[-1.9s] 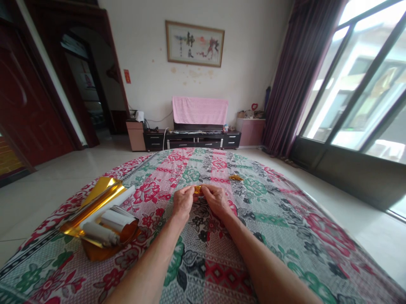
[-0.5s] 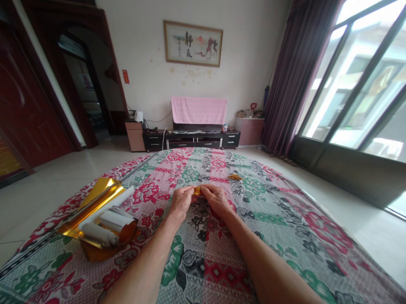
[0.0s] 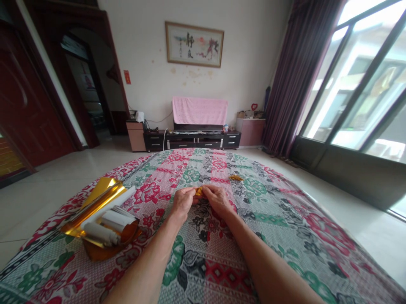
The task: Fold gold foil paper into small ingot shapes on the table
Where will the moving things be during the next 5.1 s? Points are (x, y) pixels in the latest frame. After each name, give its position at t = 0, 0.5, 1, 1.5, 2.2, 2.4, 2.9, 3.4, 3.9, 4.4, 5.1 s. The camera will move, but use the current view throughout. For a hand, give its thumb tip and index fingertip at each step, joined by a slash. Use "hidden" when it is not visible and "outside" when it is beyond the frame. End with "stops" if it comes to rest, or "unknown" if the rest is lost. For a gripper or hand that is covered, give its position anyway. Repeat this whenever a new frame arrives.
left hand: (196, 190)/(200, 187) (193, 189)/(197, 185) (189, 188)/(193, 189) (190, 190)/(194, 193) (196, 189)/(199, 185) (197, 189)/(200, 185) (197, 190)/(200, 185) (198, 190)/(200, 186) (198, 191)/(202, 187) (197, 190)/(201, 187) (192, 192)/(194, 198)
right hand: (203, 187)/(199, 195) (204, 185)/(198, 185) (204, 191)/(200, 183) (203, 194)/(198, 189) (204, 193)/(201, 185) (205, 193)/(202, 184) (205, 193)/(202, 185) (204, 193)/(202, 185) (206, 194)/(202, 185) (207, 193)/(202, 185) (206, 196)/(200, 196)

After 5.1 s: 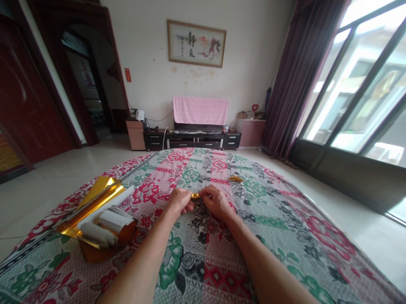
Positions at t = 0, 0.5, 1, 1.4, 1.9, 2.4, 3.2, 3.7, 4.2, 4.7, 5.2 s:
folded gold foil ingot: (195, 196) (195, 196) (196, 195) (195, 193) (197, 193) (198, 196) (198, 196) (197, 196) (198, 192) (195, 193) (205, 188)
left hand: (192, 193)/(194, 199) (191, 190)/(192, 196) (192, 191)/(191, 193) (191, 186)/(192, 192) (191, 192)/(194, 191) (194, 194)/(197, 192) (195, 195)/(197, 194) (193, 194)/(196, 192) (192, 191)/(194, 191) (191, 190)/(192, 194) (201, 183)/(200, 183)
right hand: (206, 197)/(199, 197) (207, 198)/(199, 193) (207, 198)/(200, 194) (203, 197)/(199, 196) (205, 195)/(199, 190) (202, 193)/(199, 196) (203, 193)/(199, 195) (204, 193)/(200, 196) (207, 190)/(201, 191) (203, 193)/(199, 190) (215, 190)/(210, 189)

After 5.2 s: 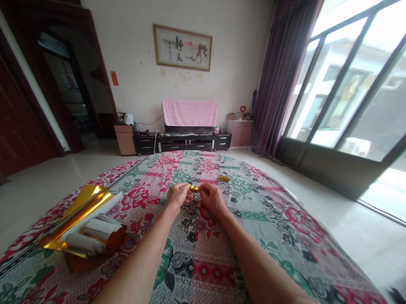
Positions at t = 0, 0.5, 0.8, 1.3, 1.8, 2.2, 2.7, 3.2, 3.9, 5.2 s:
folded gold foil ingot: (194, 189) (223, 179) stops
left hand: (189, 185)/(189, 185) (206, 192)/(209, 190) (206, 194)/(209, 193) stops
right hand: (203, 191)/(198, 190) (231, 181)/(227, 181) (232, 179)/(228, 179) (232, 179)/(227, 179) (232, 179)/(228, 178) (232, 178)/(228, 179) (235, 177)/(230, 177) (226, 180)/(224, 180) stops

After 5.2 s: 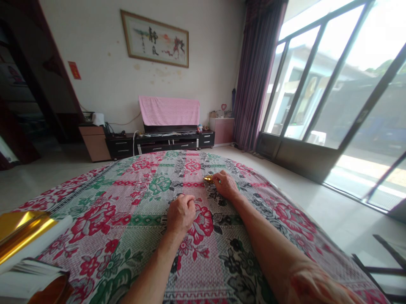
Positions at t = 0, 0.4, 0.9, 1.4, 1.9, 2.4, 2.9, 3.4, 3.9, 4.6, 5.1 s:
gold foil sheet with white back: hidden hidden hidden hidden hidden hidden hidden hidden hidden (60, 283) (140, 233)
left hand: (191, 200)/(195, 198) (191, 201)/(195, 198) (191, 200)/(195, 199) (191, 200)/(195, 199) (191, 200)/(195, 199) (177, 197)/(182, 190) (173, 216)/(178, 207) (71, 237)/(91, 222) (38, 271)/(63, 259) (24, 287)/(68, 256) (30, 272)/(73, 240)
right hand: (215, 178)/(212, 180) (215, 178)/(212, 179) (215, 180)/(212, 179) (215, 180)/(213, 180) (216, 180)/(213, 177) (187, 197)/(185, 197) (176, 212)/(175, 214) (91, 267)/(85, 262) (62, 274)/(59, 275) (77, 264)/(74, 273) (156, 221)/(148, 219)

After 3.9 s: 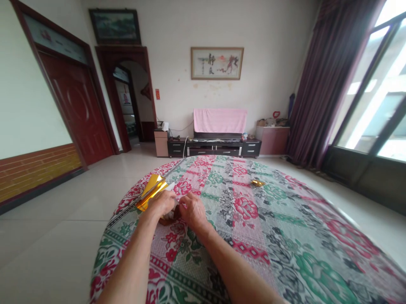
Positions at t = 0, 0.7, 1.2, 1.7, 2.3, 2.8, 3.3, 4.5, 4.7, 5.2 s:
gold foil sheet with white back: hidden (180, 208) (210, 201) (227, 198) (228, 189) (224, 203) (222, 197) stops
left hand: (173, 200)/(178, 199) (169, 204)/(179, 199) (173, 198)/(182, 193) (223, 195)/(219, 189) (224, 192)/(226, 190) (222, 204)/(226, 203) unknown
right hand: (182, 204)/(180, 205) (188, 202)/(185, 206) (220, 197)/(214, 195) (234, 192)/(229, 190) (236, 189)/(231, 187) (234, 206)/(228, 207) (229, 196)/(226, 198) (224, 197)/(223, 194) stops

